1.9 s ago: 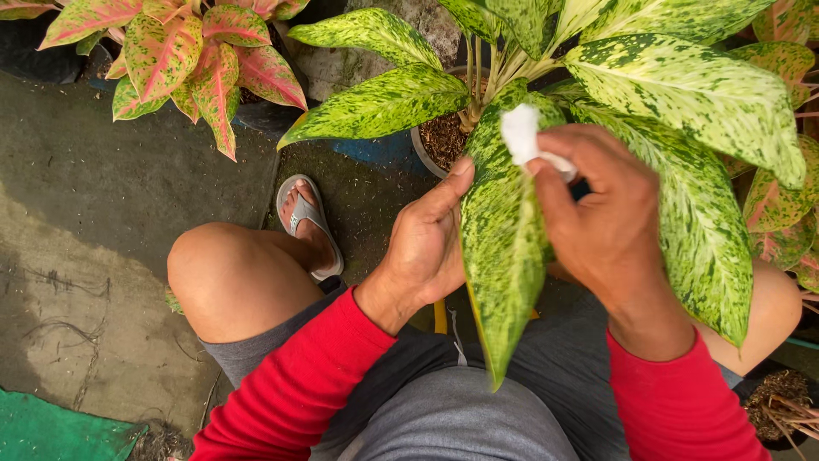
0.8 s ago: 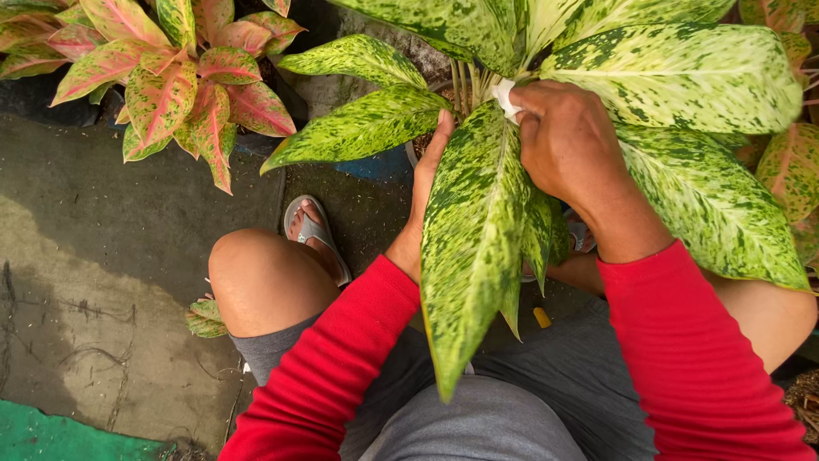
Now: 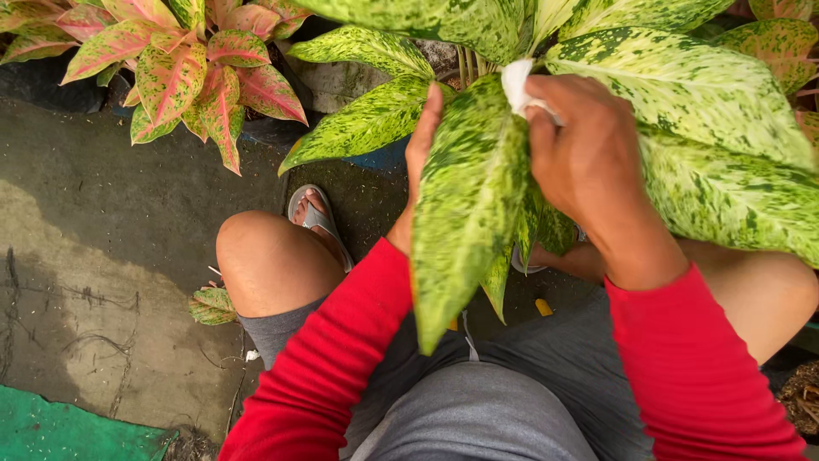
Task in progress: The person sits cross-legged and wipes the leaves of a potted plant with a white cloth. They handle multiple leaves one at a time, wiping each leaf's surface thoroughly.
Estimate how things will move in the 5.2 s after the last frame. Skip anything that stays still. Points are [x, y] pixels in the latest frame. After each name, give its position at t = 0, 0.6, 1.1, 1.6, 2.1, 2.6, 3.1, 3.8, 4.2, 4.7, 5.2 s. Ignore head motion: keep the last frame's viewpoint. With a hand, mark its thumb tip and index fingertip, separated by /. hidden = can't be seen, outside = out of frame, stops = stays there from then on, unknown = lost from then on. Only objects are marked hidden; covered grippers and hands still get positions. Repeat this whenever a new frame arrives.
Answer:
white cloth: [518, 87] [454, 230] [468, 248] [436, 345] [465, 234] [512, 156] [471, 302] [470, 298] [510, 360] [573, 358] [502, 311]
potted plant with green speckled leaves: [499, 77] [499, 77] [499, 77] [499, 77] [499, 77] [499, 77] [499, 77] [499, 77] [499, 77] [499, 77] [436, 110]
left hand: [432, 82]/[511, 97] [406, 123]/[500, 122] [367, 176]/[494, 167] [426, 197]/[472, 194] [441, 201]/[479, 200] [426, 200]/[473, 183] [403, 197]/[445, 185] [328, 215]/[354, 170] [482, 375]/[487, 340] [388, 246]/[388, 215] [391, 159]/[390, 161]
right hand: [534, 101]/[526, 79] [483, 257]/[467, 237] [497, 273]/[483, 254] [483, 349]/[472, 334] [498, 260]/[486, 242] [532, 194]/[518, 174] [507, 322]/[488, 305] [509, 329]/[490, 313] [533, 365]/[521, 333] [590, 369]/[588, 335] [510, 304]/[495, 302]

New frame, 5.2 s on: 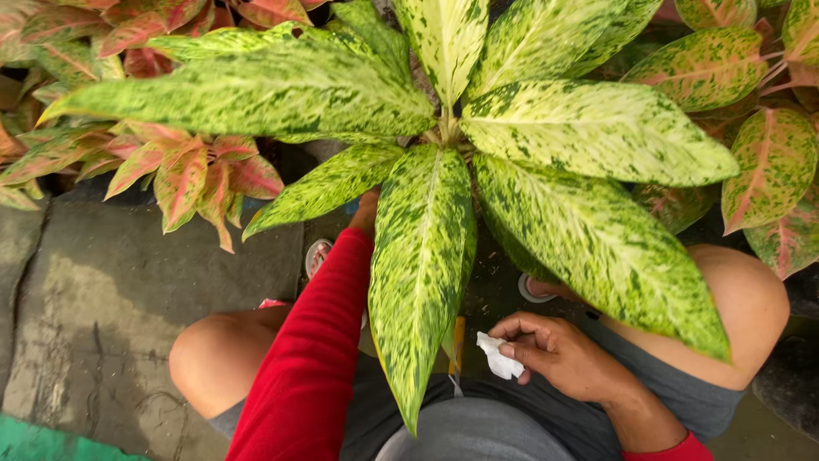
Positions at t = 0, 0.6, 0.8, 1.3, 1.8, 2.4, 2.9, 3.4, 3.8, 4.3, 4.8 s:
white cloth: [499, 356] [502, 343] [507, 346] [517, 353] [540, 420] [476, 133] [433, 165] [401, 264] [396, 191] [376, 222] [381, 289]
potted plant with green speckled leaves: [448, 134] [455, 143] [443, 153] [454, 138] [440, 145] stops
left hand: [405, 191]/[406, 192] [424, 200]/[422, 199] [443, 213]/[442, 209] [475, 236]/[468, 226] [479, 365]/[489, 339] [309, 168]/[364, 162] [393, 230]/[416, 192] [406, 264]/[410, 209] [401, 275]/[411, 209] [325, 216]/[380, 200] [394, 263]/[414, 217]
right hand: [506, 349]/[492, 345] [507, 354]/[496, 338] [516, 352]/[500, 337] [527, 361]/[513, 345] [561, 414]/[539, 401] [485, 141]/[486, 107] [435, 172]/[434, 153] [423, 258]/[407, 243] [416, 200]/[404, 195] [404, 245]/[387, 232] [416, 299]/[399, 282]

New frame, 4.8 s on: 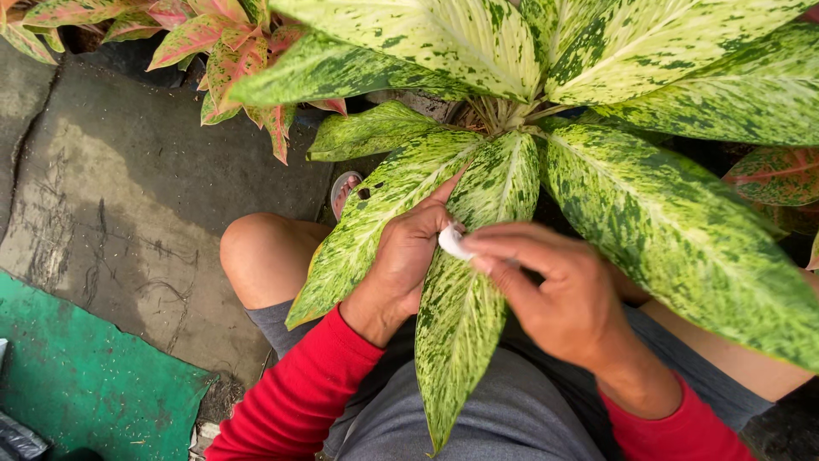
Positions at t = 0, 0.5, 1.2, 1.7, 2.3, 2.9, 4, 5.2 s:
white cloth: [454, 242] [440, 185] [420, 257] [438, 304] [381, 343] [668, 141] [521, 60] outside
left hand: [449, 223]/[470, 185] [372, 175]/[430, 165] [406, 247]/[446, 243] [402, 251]/[445, 244] [315, 228]/[396, 194] [363, 173]/[393, 130] outside outside
right hand: [488, 257]/[475, 239] [461, 211]/[451, 196] [458, 259]/[451, 237] [479, 303]/[462, 287] [411, 385]/[389, 371] [689, 174]/[710, 138] [522, 78]/[531, 62] outside

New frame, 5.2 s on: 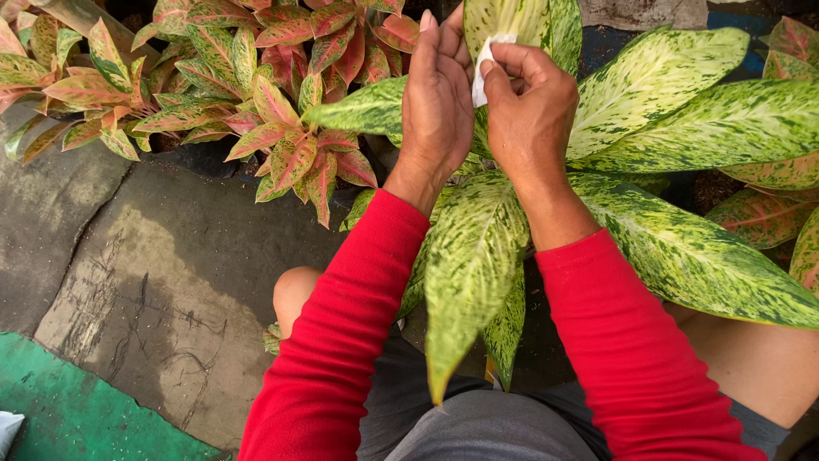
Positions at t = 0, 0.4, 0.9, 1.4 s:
white cloth: [488, 69] [476, 24] [509, 80] [535, 125]
left hand: [424, 25]/[479, 2] outside outside [414, 30]/[490, 19]
right hand: [486, 64]/[494, 49] [480, 6]/outside outside [532, 125]/[539, 111]

